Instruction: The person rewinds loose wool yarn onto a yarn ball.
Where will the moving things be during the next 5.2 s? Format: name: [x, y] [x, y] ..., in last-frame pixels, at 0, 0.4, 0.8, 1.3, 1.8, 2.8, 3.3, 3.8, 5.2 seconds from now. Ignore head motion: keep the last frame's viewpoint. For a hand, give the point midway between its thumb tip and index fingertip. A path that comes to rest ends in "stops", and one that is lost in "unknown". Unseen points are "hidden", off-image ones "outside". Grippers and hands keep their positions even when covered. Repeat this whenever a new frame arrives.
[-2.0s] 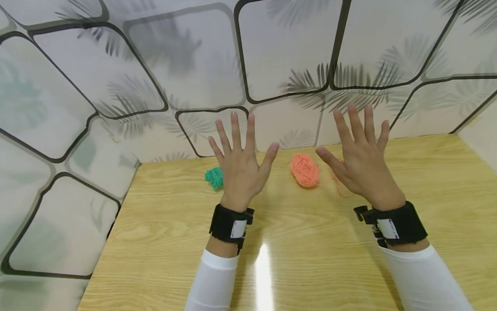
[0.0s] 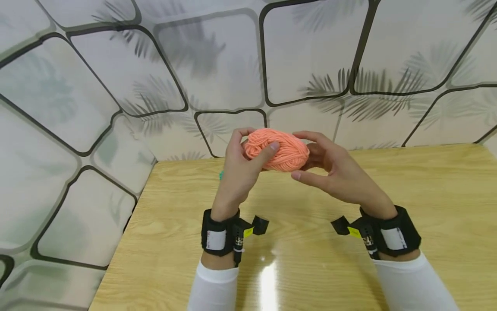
coral-orange yarn ball: [277, 149] [268, 150] [270, 152] [246, 142] [240, 140] [219, 136] [216, 134] [245, 136] [256, 136]
left hand: [268, 138] [262, 134] [265, 135] [241, 130] [235, 128] [213, 125] [209, 126] [243, 126] [256, 131]
right hand: [295, 155] [296, 158] [285, 169] [320, 156] [327, 149] [351, 132] [373, 120] [317, 157] [284, 183]

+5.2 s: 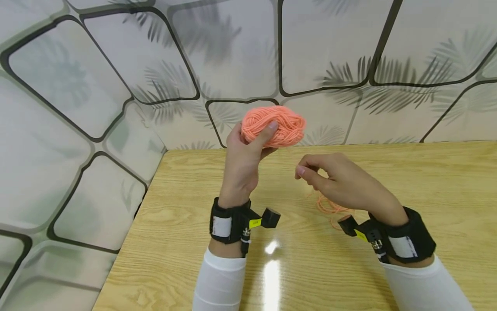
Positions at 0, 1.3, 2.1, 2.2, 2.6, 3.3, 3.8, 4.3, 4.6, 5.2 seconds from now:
coral-orange yarn ball: [273, 126] [280, 136] [277, 137] [290, 161] [292, 127] [297, 169] [284, 180] [275, 153] [275, 138] [283, 136]
left hand: [271, 121] [284, 134] [279, 137] [290, 154] [287, 129] [300, 162] [285, 175] [273, 139] [271, 128] [277, 125]
right hand: [299, 176] [311, 169] [311, 165] [320, 159] [312, 154] [352, 129] [374, 111] [345, 146] [334, 145] [316, 158]

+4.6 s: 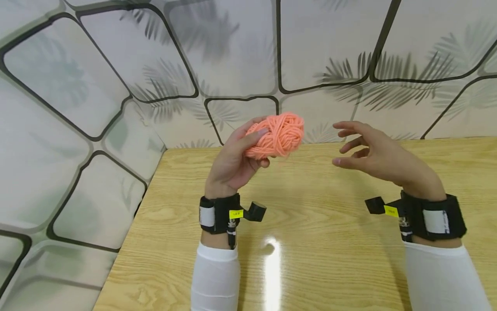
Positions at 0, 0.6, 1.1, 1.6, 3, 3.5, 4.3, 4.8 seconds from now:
coral-orange yarn ball: [274, 136] [282, 133] [262, 130] [235, 123] [273, 107] [283, 153] [282, 137] [281, 121]
left hand: [270, 126] [276, 123] [255, 118] [227, 114] [268, 110] [280, 141] [286, 139] [276, 122]
right hand: [333, 142] [316, 156] [338, 138] [392, 126] [310, 144] [327, 142] [310, 161] [305, 150]

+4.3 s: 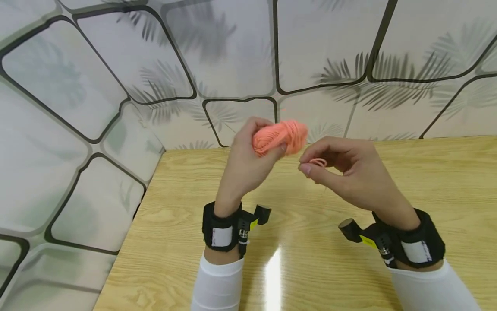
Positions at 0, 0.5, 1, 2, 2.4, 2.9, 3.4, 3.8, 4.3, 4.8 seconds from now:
coral-orange yarn ball: [280, 138] [279, 122] [294, 146] [289, 172] [288, 187] [286, 199] [268, 192] [291, 193] [293, 130] [305, 177]
left hand: [284, 140] [274, 124] [291, 141] [288, 162] [287, 171] [299, 183] [280, 174] [300, 171] [275, 132] [294, 156]
right hand: [307, 162] [303, 151] [311, 137] [333, 143] [340, 132] [348, 123] [378, 110] [302, 153] [308, 146] [315, 147]

